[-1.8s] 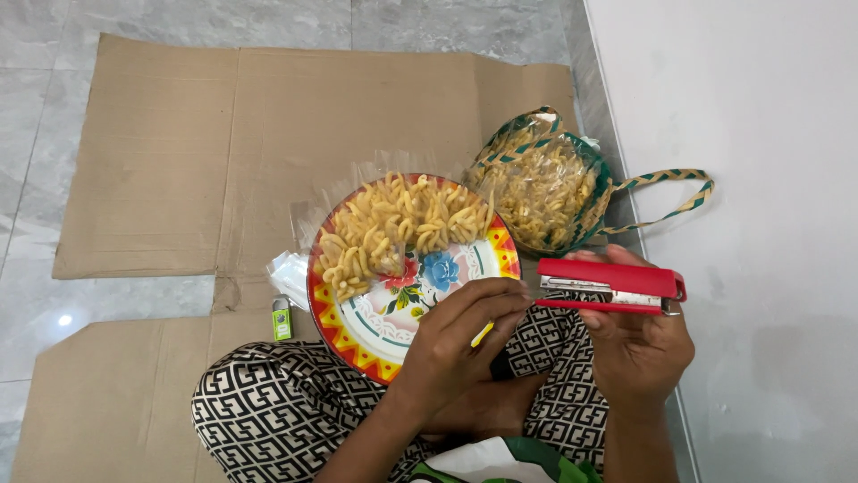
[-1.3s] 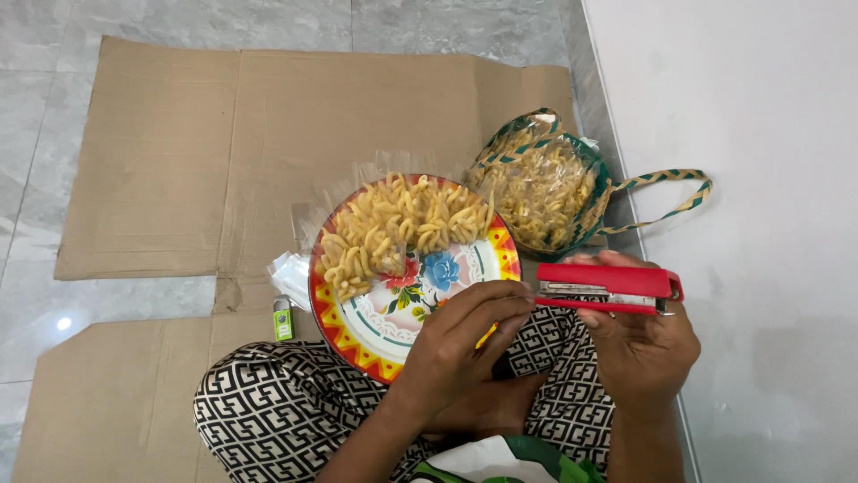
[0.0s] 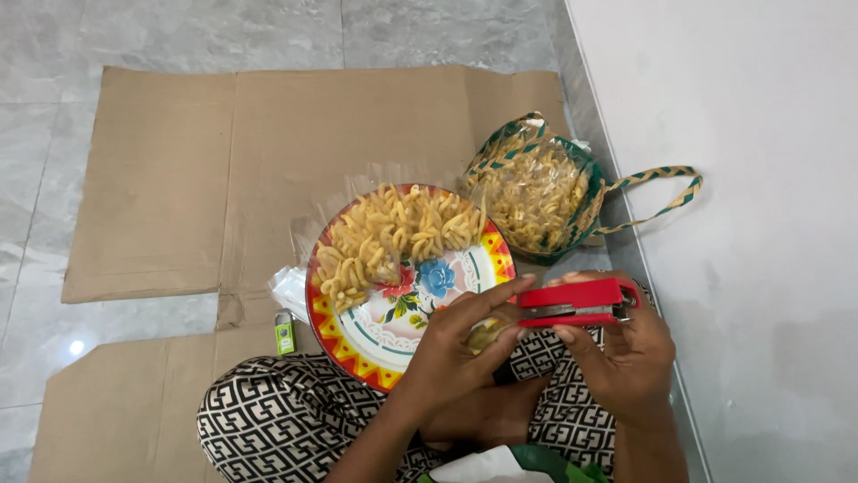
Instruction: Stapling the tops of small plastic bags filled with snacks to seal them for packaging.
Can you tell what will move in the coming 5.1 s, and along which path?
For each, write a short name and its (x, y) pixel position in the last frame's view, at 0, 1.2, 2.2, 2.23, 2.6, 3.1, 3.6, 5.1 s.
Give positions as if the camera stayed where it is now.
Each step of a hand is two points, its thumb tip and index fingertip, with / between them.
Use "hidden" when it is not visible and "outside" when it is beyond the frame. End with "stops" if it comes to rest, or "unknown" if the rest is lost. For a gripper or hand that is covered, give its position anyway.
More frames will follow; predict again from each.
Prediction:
red stapler: (576, 303) (552, 307) (641, 268) (631, 271) (587, 282) (585, 283) (554, 297) (611, 267)
small clear bag of yellow snacks: (487, 331) (493, 319) (497, 314) (499, 314) (491, 316) (491, 319) (492, 318) (488, 311)
left hand: (515, 341)/(527, 280) (520, 330)/(521, 293) (502, 309)/(510, 300) (503, 310)/(510, 300) (509, 317)/(512, 305) (519, 324)/(521, 310) (527, 330)/(521, 291) (507, 327)/(469, 263)
right hand: (559, 330)/(575, 289) (537, 326)/(547, 290) (624, 293)/(655, 238) (612, 297)/(644, 241) (568, 311)/(598, 257) (568, 310)/(588, 273) (540, 320)/(552, 283) (627, 284)/(612, 233)

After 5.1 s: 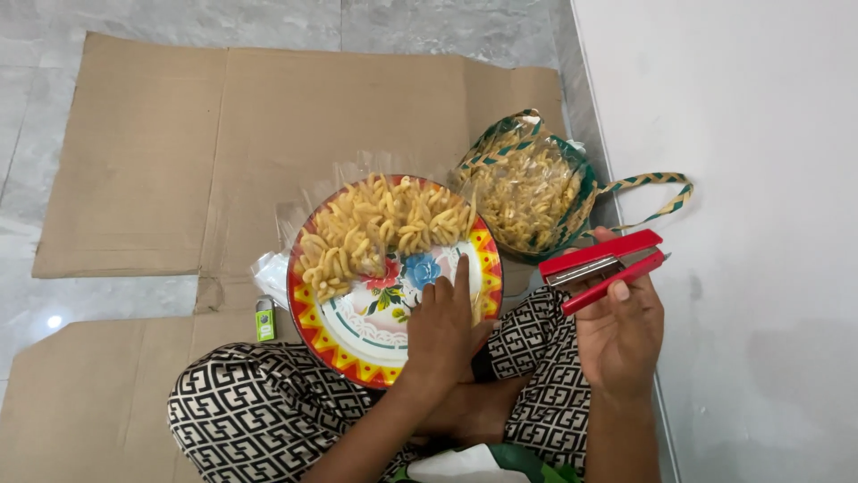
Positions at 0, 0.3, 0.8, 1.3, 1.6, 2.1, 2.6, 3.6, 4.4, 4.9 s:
red stapler: (602, 270) (605, 272) (554, 275) (548, 277) (546, 278) (524, 304) (552, 303) (552, 289) (620, 265) (624, 274)
small clear bag of yellow snacks: (476, 307) (469, 290) (442, 269) (410, 245) (411, 253) stops
left hand: (495, 324)/(460, 257) (465, 306)/(456, 248) (429, 280)/(416, 214) (420, 277)/(417, 226) (503, 307)/(498, 280) (504, 321)/(506, 300) (502, 313)/(502, 296) (474, 309)/(464, 287) (215, 318)/(215, 317) (306, 305)/(300, 305)
right hand: (617, 288)/(605, 235) (619, 290)/(610, 239) (566, 288)/(553, 246) (551, 293)/(553, 246) (540, 301)/(565, 254) (510, 320)/(516, 292) (601, 317)/(591, 284) (591, 289)/(564, 256) (645, 260)/(620, 247) (650, 268)/(624, 257)

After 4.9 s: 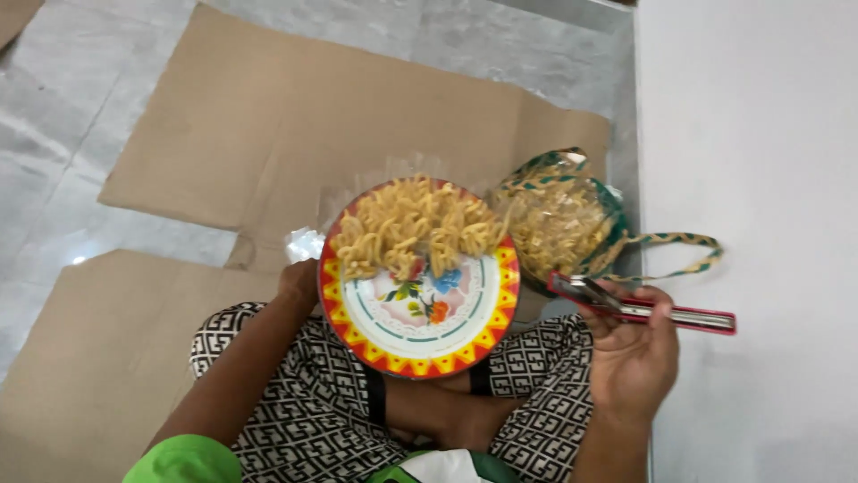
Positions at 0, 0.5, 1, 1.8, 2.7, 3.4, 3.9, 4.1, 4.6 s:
red stapler: (639, 309) (623, 318) (592, 314) (566, 302) (567, 312) (526, 320) (513, 318) (521, 321) (552, 308)
strip of metal staples: hidden (239, 258) (439, 280) (495, 295) (494, 304) (490, 317) hidden hidden hidden
left hand: (325, 280)/(318, 279) (256, 253)/(256, 245) (441, 295)/(435, 273) (485, 314)/(489, 294) (498, 322)/(495, 290) (496, 332)/(504, 312) (495, 337)/(490, 285) (500, 335)/(495, 301) (528, 336)/(520, 296)
right hand: (667, 308)/(643, 292) (648, 314)/(630, 302) (612, 309)/(599, 297) (577, 299)/(568, 286) (577, 307)/(571, 293) (527, 330)/(537, 289) (526, 332)/(518, 310) (526, 353)/(531, 297) (586, 288)/(549, 294)

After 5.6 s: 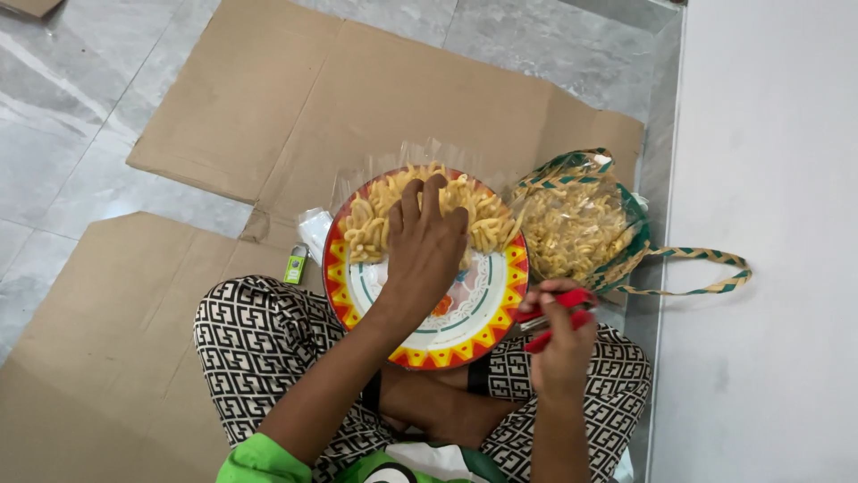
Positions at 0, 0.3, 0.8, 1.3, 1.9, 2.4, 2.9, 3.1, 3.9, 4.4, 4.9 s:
red stapler: (558, 315) (552, 319) (536, 334) (582, 330) (575, 332) (569, 334) (570, 327) (579, 328) (570, 333) (571, 330) (571, 325)
small clear bag of yellow snacks: (485, 258) (496, 265) (521, 285) (531, 305) (527, 318) (521, 321) stops
left hand: (460, 234)/(454, 226) (492, 268)/(495, 256) (536, 284)/(522, 278) (426, 330)/(435, 255) (522, 307)/(526, 291) (507, 294)/(507, 295) (504, 300)/(512, 299) (480, 289)/(479, 246) (507, 298)/(509, 298) (503, 307)/(525, 310) (520, 315)/(525, 293)
right hand: (544, 300)/(549, 286) (524, 302)/(529, 292) (520, 290)/(529, 300) (559, 302)/(564, 299) (549, 306)/(548, 304) (546, 305)/(542, 315) (542, 304)/(540, 310) (554, 304)/(552, 308) (543, 306)/(543, 314) (542, 305)/(545, 312) (543, 304)/(548, 309)

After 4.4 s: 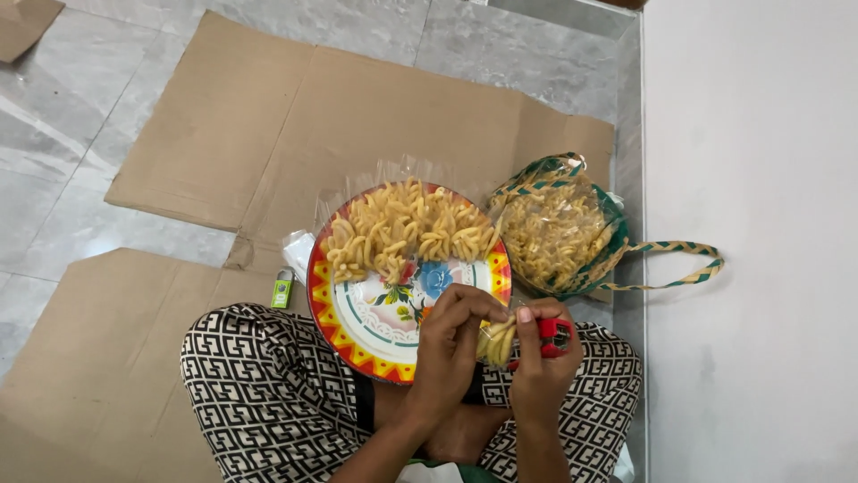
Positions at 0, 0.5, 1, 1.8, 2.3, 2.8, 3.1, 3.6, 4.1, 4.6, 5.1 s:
red stapler: (552, 337) (552, 333) (549, 334) (574, 313) (594, 309) (632, 303) (626, 295) (586, 279) (548, 285) (540, 282) (536, 279)
small clear bag of yellow snacks: (497, 339) (500, 335) (490, 329) (485, 324) (494, 334) (501, 344) (506, 319) (480, 296) (472, 298) (472, 302) (468, 306)
left hand: (483, 320)/(505, 321) (501, 326)/(504, 304) (492, 322)/(498, 299) (489, 319)/(493, 298) (502, 335)/(506, 313) (513, 350)/(519, 327) (516, 330)/(522, 307) (486, 303)/(487, 287) (470, 312)/(468, 297) (471, 320)/(467, 305) (473, 321)/(473, 308)
right hand: (522, 314)/(525, 321) (524, 313)/(529, 318) (547, 310)/(541, 303) (615, 304)/(577, 293) (625, 314)/(605, 285) (618, 321)/(649, 262) (600, 315)/(660, 270) (557, 306)/(612, 237) (522, 313)/(560, 246) (519, 310)/(557, 244) (517, 305)/(544, 250)

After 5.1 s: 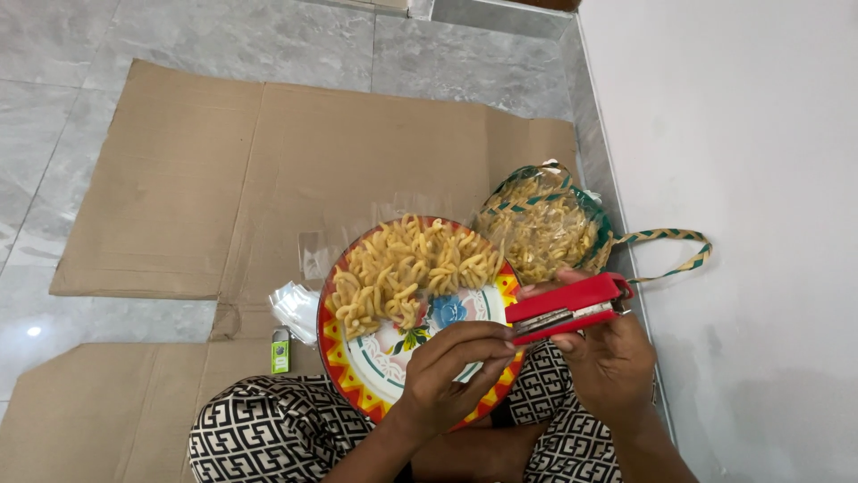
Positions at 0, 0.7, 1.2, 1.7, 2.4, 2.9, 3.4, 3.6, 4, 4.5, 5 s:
red stapler: (566, 307) (540, 321) (532, 335) (514, 321) (552, 301) (566, 308) (553, 305) (550, 305) (528, 316) (530, 312) (595, 293)
small clear bag of yellow snacks: (501, 346) (480, 346) (476, 341) (462, 334) (492, 341) (497, 342) (489, 340) (486, 341) (471, 331) (476, 323) (504, 330)
left hand: (508, 359)/(509, 349) (514, 360)/(501, 306) (508, 354)/(498, 308) (491, 342)/(488, 309) (491, 334)/(493, 326) (498, 336)/(499, 329) (501, 340)/(501, 330) (502, 342)/(498, 320) (509, 350)/(497, 306) (503, 337)/(497, 299) (515, 348)/(515, 320)
right hand: (552, 336)/(566, 276) (527, 348)/(537, 297) (517, 354)/(525, 309) (501, 342)/(509, 302) (540, 331)/(554, 280) (550, 338)/(571, 282) (536, 334)/(556, 283) (533, 333)/(552, 284) (516, 344)/(528, 298) (517, 327)/(526, 293) (595, 311)/(614, 268)

